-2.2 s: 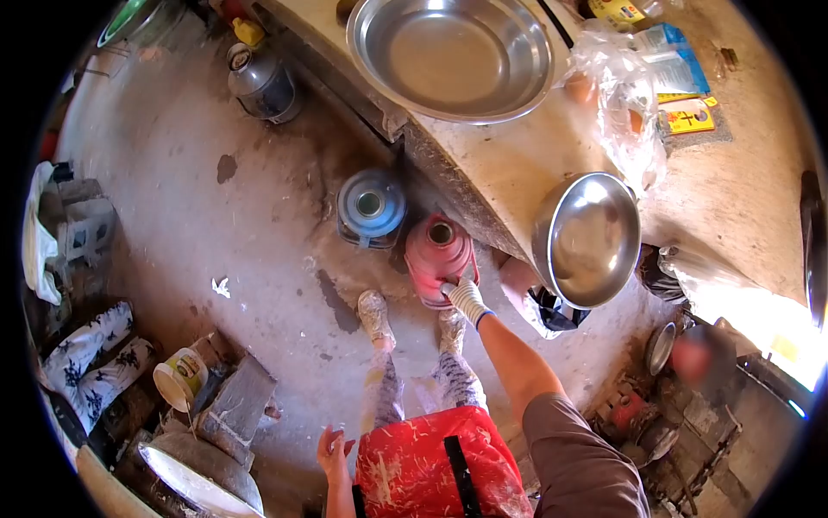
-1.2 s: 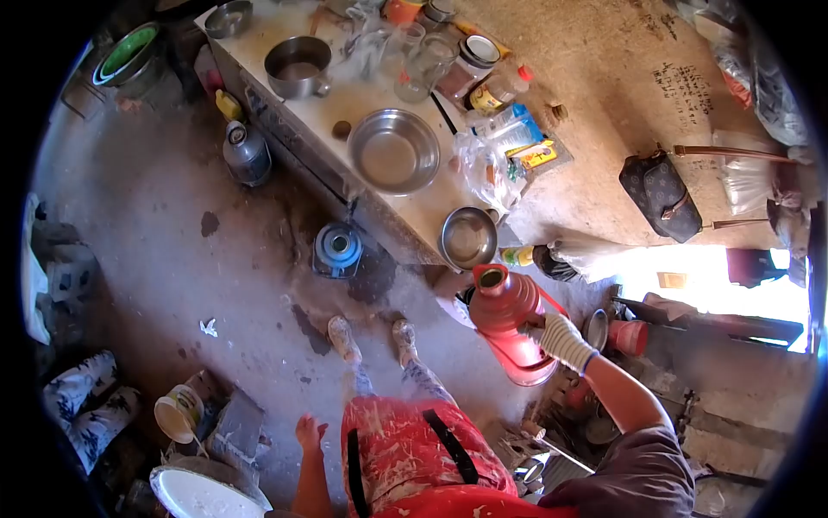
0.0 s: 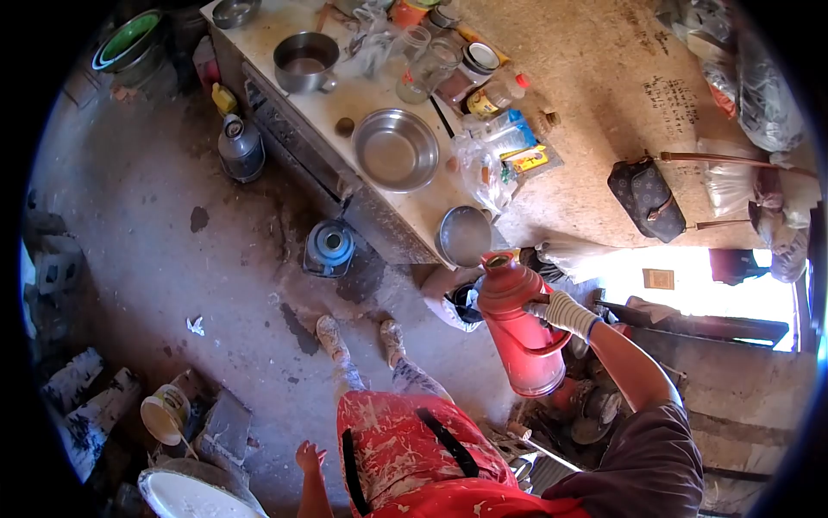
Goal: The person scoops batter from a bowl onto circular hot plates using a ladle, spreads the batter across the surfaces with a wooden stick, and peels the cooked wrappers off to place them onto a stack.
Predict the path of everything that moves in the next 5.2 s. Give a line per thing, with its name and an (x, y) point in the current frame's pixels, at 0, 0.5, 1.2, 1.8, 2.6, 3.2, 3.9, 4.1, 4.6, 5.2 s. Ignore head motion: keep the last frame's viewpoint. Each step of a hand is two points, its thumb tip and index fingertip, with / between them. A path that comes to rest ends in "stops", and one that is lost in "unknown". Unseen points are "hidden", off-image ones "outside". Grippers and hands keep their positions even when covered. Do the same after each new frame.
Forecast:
red thermos flask: (520, 325) (460, 328) (349, 304) (371, 282) stops
left hand: (314, 444)/(307, 439) (328, 455)/(323, 449) (378, 468)/(382, 468) (421, 480)/(424, 477) (471, 488)/(469, 483) outside outside outside outside outside
right hand: (527, 309)/(525, 309) (478, 348)/(475, 347) (370, 306)/(369, 302) (398, 303)/(399, 298) (360, 497)/(357, 494) outside outside outside outside outside

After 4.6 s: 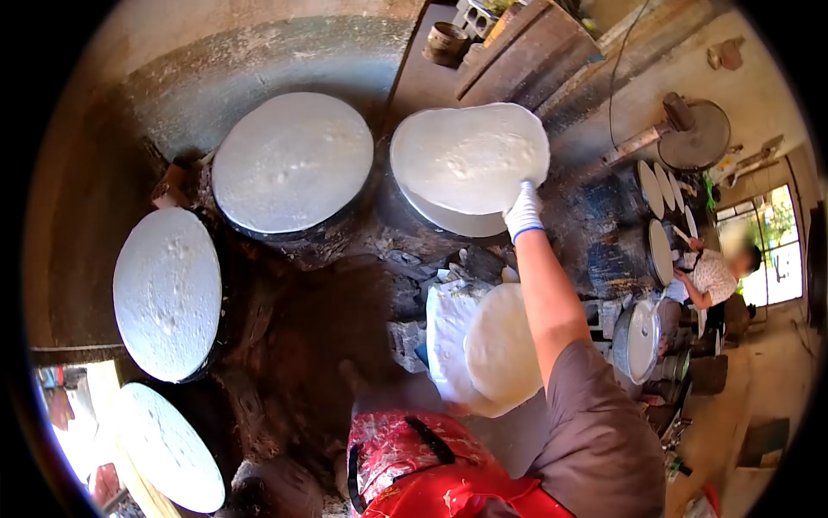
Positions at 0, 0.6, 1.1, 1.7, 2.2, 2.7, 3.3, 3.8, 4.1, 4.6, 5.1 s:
thin round white wrapper: (470, 158) (543, 228) (542, 338) (518, 333) (459, 345) hidden hidden hidden hidden hidden hidden
long-handled ladle: hidden hidden hidden hidden outside (383, 500) (379, 499) outside outside (376, 502) outside
flat wooden spreading stick: hidden hidden hidden hidden hidden (334, 449) (329, 442) (318, 473) outside outside outside
left hand: (291, 463)/(298, 464) (289, 449)/(297, 451) (296, 457)/(303, 460) (345, 514)/(353, 514) outside (410, 500)/(407, 499) (370, 494)/(370, 489) outside outside (379, 494)/(386, 491) outside
right hand: (523, 177)/(520, 183) (605, 230)/(603, 228) (543, 349)/(547, 342) (487, 362)/(501, 344) (380, 377)/(374, 358) (327, 433)/(322, 420) (335, 438)/(341, 438) (335, 439)/(323, 435) (361, 483)/(343, 481) (377, 501)/(373, 495) outside

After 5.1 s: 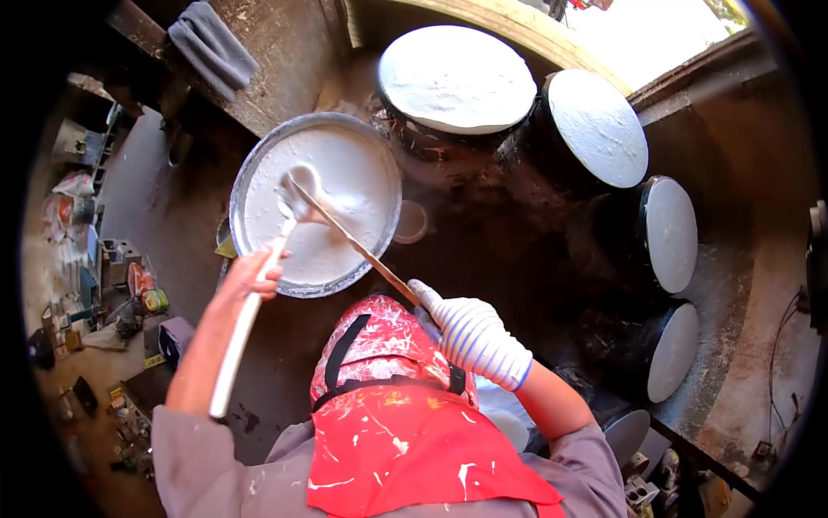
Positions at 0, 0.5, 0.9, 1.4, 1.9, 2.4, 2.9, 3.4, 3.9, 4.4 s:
long-handled ladle: (267, 269) (235, 245) (199, 204) (314, 236) (328, 244) (134, 168) (231, 208) (256, 237) (259, 258) (299, 252)
flat wooden spreading stick: (360, 247) (338, 234) (340, 202) (366, 226) (363, 237) (272, 152) (327, 190) (313, 216) (352, 264) (369, 228)
left hand: (267, 246)/(282, 257) (236, 207)/(261, 216) (205, 177)/(222, 180) (322, 217)/(322, 228) (341, 224)/(346, 232) (123, 143)/(158, 128) (239, 183)/(253, 187) (271, 212)/(275, 215) (270, 237)/(279, 241) (314, 238)/(313, 240)
right hand: (425, 317)/(423, 282) (427, 335)/(415, 292) (423, 319)/(424, 273) (405, 273)/(409, 265) (386, 275)/(389, 274) (379, 297)/(375, 237) (403, 306)/(404, 264) (394, 312)/(393, 274) (395, 315)/(391, 286) (398, 279)/(397, 249)

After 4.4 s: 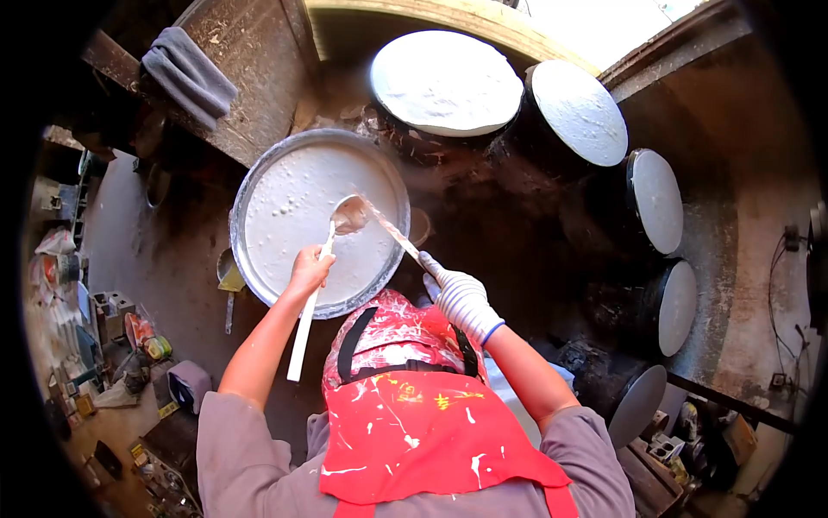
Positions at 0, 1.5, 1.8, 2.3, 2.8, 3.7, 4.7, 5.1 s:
long-handled ladle: (320, 272) (270, 224) (287, 263) (318, 281) (594, 304) (628, 428) (654, 421) (653, 407)
flat wooden spreading stick: (400, 237) (412, 214) (436, 225) (442, 234) (623, 325) (615, 448) (602, 433) (636, 435)
left hand: (334, 256)/(332, 258) (268, 203)/(285, 195) (294, 240)/(301, 239) (323, 260)/(331, 261) (608, 309)/(598, 313) (633, 441)/(629, 442) (652, 431)/(654, 434) (653, 418)/(655, 419)
right hand: (431, 281)/(425, 253) (476, 352)/(489, 313) (477, 335)/(492, 298) (467, 339)/(475, 309) (601, 380)/(602, 377) (598, 437)/(598, 443) (605, 398)/(599, 404) (640, 413)/(632, 420)

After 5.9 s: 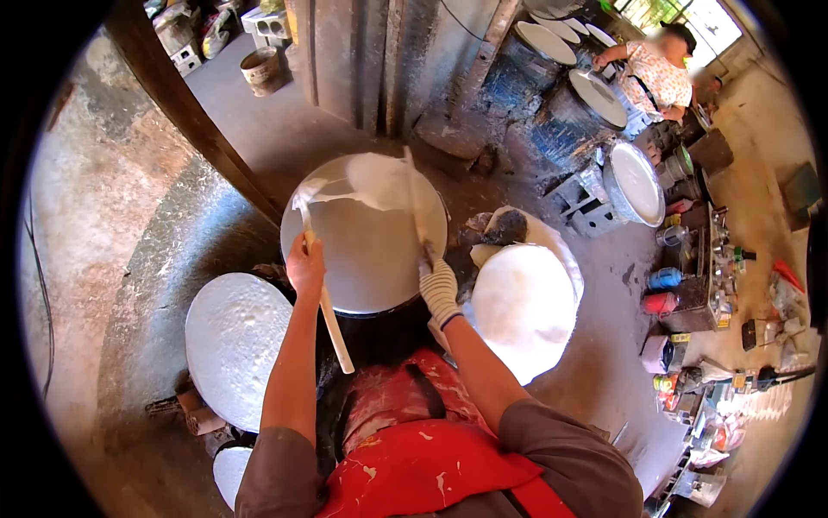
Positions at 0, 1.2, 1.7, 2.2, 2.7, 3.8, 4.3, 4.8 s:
long-handled ladle: (316, 272) (315, 305) (314, 333) (315, 344) (319, 364) (351, 378) (314, 417) (327, 431)
flat wooden spreading stick: (418, 207) (368, 206) (352, 222) (346, 233) (332, 234) (424, 268) (333, 336) (403, 329)
left hand: (316, 240)/(308, 234) (304, 283)/(310, 277) (302, 319)/(307, 311) (303, 329)/(306, 322) (300, 348)/(305, 340) (352, 363)/(356, 359) (302, 412)/(306, 386) (314, 425)/(320, 406)
right hand: (420, 264)/(423, 250) (404, 233)/(398, 223) (405, 242)/(396, 235) (409, 236)/(398, 231) (391, 228)/(382, 225) (463, 285)/(455, 273) (337, 347)/(332, 343) (426, 361)/(416, 362)

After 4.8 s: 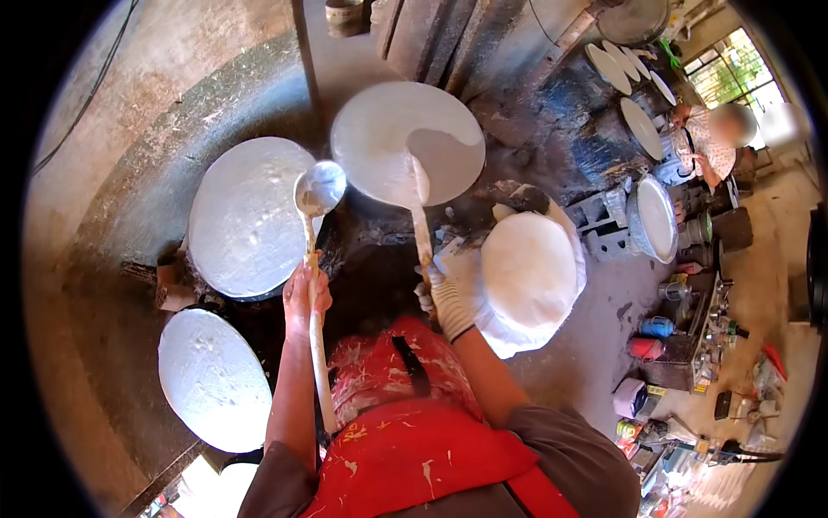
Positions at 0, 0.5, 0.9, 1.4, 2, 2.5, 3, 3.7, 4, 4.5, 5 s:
long-handled ladle: (313, 282) (346, 269) (398, 254) (420, 259) (419, 265) (415, 269) (411, 273) (397, 274) (399, 254) (382, 207) (400, 219)
flat wooden spreading stick: (420, 227) (420, 218) (484, 167) (450, 221) (469, 187) (466, 118) (487, 153) (488, 159) (468, 143) (488, 169) (472, 240)
left hand: (305, 266)/(318, 254) (339, 250)/(347, 243) (391, 239)/(397, 229) (415, 245)/(417, 237) (414, 254)/(415, 243) unknown
right hand: (433, 263)/(419, 269) (453, 254)/(444, 271) (512, 196)/(508, 215) (499, 243)/(497, 253) (517, 199)/(517, 212) (515, 156)/(512, 146) (497, 193)/(497, 182) (492, 204)/(490, 194) (484, 189)/(482, 177) (514, 204)/(503, 204) (495, 257)/(488, 244)

